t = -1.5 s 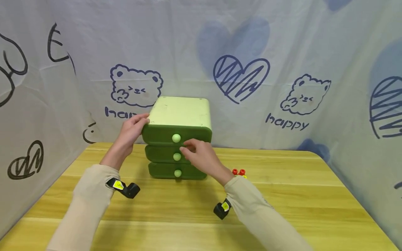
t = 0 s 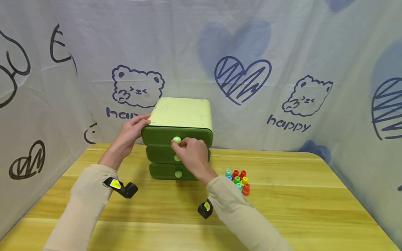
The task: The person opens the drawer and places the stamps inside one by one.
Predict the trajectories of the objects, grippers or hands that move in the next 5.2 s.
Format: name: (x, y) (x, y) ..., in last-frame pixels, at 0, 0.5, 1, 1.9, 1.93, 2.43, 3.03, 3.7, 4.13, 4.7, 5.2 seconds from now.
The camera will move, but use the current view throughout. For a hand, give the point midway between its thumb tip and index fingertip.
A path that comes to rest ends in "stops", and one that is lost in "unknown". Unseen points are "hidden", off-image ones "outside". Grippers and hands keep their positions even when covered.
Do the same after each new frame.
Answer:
green top drawer with round knob: (177, 137) (176, 142) (174, 147) (172, 157) (172, 157) (172, 161) stops
right hand: (176, 147) (176, 152) (175, 159) (174, 169) (174, 169) (173, 171) (191, 164) (235, 164) (244, 175) (242, 183) (243, 185)

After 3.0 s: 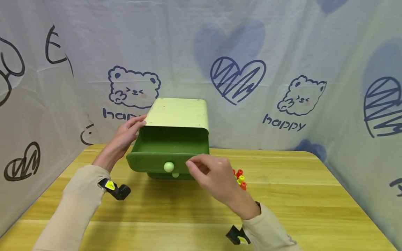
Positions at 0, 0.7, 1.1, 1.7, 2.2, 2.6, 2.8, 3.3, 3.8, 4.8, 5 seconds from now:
red stamp: (244, 186) (244, 186) (244, 186) (242, 187) (243, 188) (243, 181) (242, 176) (234, 166) (231, 157) (219, 137) (216, 135)
right hand: (188, 163) (232, 163) (240, 174) (238, 182) (240, 184) (239, 176) (239, 172) (231, 163) (228, 154) (217, 136) (213, 133)

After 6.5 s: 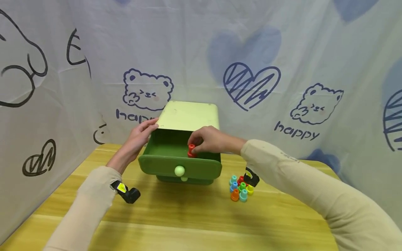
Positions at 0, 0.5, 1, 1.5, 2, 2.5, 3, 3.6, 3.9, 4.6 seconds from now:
right hand: (190, 149) (187, 149) (188, 148) (201, 142) (221, 138) (234, 159) (241, 181) (243, 188) stops

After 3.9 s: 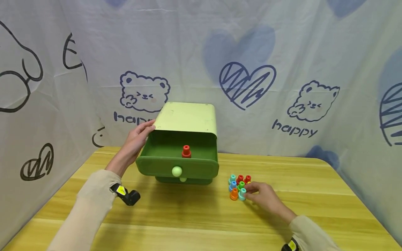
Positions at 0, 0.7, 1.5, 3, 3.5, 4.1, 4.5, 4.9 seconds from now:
light turquoise stamp: (242, 195) (243, 195) (245, 186) (236, 154) (230, 142) (220, 135) (211, 139) (203, 147)
right hand: (240, 189) (239, 188) (240, 180) (233, 150) (227, 138) (218, 132) (209, 135) (201, 145)

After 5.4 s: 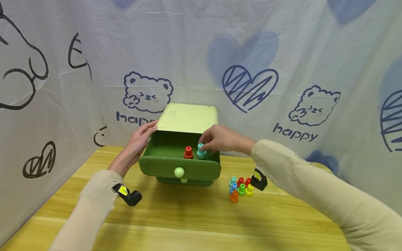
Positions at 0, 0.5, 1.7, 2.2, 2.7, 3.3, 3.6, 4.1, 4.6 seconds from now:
light turquoise stamp: (201, 150) (195, 153) (191, 152) stops
right hand: (199, 148) (193, 149) (195, 143) (217, 133) (232, 160) (233, 186) (233, 187) (232, 191) (233, 192)

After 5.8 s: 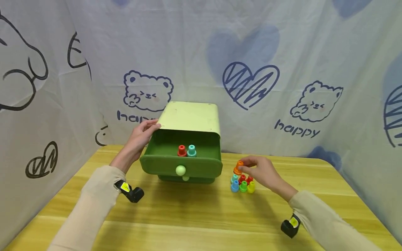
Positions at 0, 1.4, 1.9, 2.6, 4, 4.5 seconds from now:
orange stamp: (239, 168) (232, 148) (226, 139) (207, 145) (201, 151) (201, 151)
right hand: (235, 164) (230, 146) (225, 138) (204, 143) (199, 146) (202, 140)

